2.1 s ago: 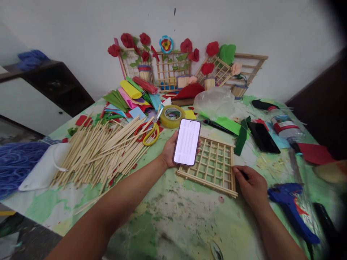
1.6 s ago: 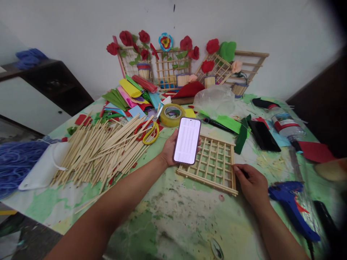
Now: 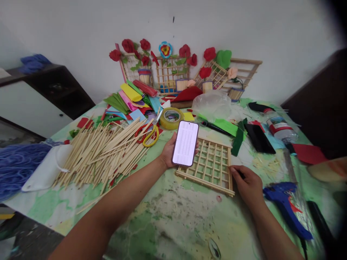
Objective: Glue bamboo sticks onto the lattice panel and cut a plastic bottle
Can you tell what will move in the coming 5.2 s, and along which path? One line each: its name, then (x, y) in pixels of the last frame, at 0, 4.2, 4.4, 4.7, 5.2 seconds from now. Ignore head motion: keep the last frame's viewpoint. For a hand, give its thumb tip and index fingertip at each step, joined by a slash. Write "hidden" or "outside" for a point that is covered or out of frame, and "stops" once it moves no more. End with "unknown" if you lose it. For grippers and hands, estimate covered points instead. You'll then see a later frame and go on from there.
pink-cased smartphone: (185, 144) (123, 121) stops

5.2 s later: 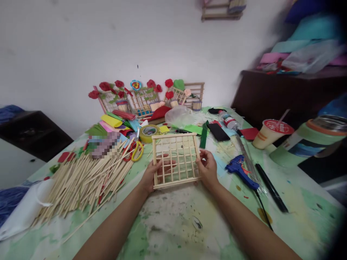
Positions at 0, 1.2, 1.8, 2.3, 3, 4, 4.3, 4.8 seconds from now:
bamboo lattice panel: (177, 160) (175, 164) (177, 164) (182, 165) (177, 164) (175, 164) (172, 162) (177, 166)
left hand: (165, 161)/(167, 156) (166, 165)/(166, 161) (164, 165)/(168, 161) (177, 170)/(179, 171) (121, 147)/(126, 153) (160, 157)/(160, 157) (157, 156)/(157, 155) (157, 158)/(160, 158)
right hand: (197, 159)/(199, 151) (190, 163)/(193, 169) (191, 162)/(192, 167) (188, 164)/(186, 163) (191, 164)/(189, 164) (201, 160)/(203, 167) (218, 150)/(216, 156) (203, 155)/(204, 159)

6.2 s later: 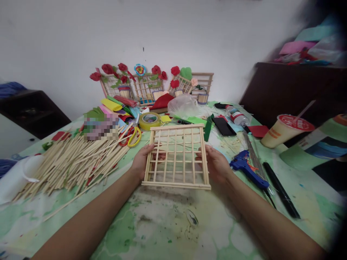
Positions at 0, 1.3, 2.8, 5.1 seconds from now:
bamboo lattice panel: (177, 156) (172, 151) (185, 183) (192, 190)
left hand: (155, 146)/(160, 146) (152, 143)/(154, 142) (166, 153)/(171, 156) (172, 157)/(174, 160)
right hand: (204, 148)/(208, 152) (203, 150)/(204, 157) (203, 157)/(201, 151) (196, 155)/(197, 161)

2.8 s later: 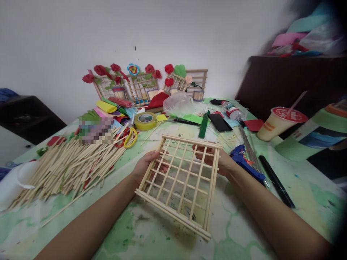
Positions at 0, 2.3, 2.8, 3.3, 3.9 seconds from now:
bamboo lattice panel: (182, 181) (188, 187) (191, 191) (186, 176) (174, 154)
left hand: (161, 152)/(167, 154) (167, 155)/(170, 158) (169, 159)/(173, 161) (163, 153)/(165, 154) (151, 143)/(154, 145)
right hand: (198, 154)/(196, 148) (191, 152)/(193, 158) unknown

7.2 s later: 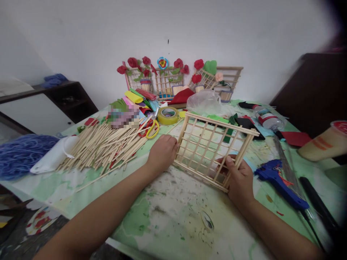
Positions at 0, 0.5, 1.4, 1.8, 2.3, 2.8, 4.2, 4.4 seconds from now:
bamboo lattice panel: (213, 150) (212, 150) (211, 151) (213, 149) (217, 148) (214, 150) (204, 153) (203, 156)
left hand: (178, 144)/(176, 147) (177, 144)/(176, 148) (179, 144)/(176, 147) (160, 128)/(160, 133) (154, 125)/(154, 127) (188, 157)/(192, 153) (187, 150)/(184, 149) (187, 151)/(185, 152)
right hand: (226, 156)/(226, 161) (227, 157)/(225, 161) (225, 155)/(224, 160) (229, 153)/(227, 158) (233, 152)/(231, 157) (228, 154)/(227, 159) (229, 152)/(224, 158) (236, 151)/(228, 157)

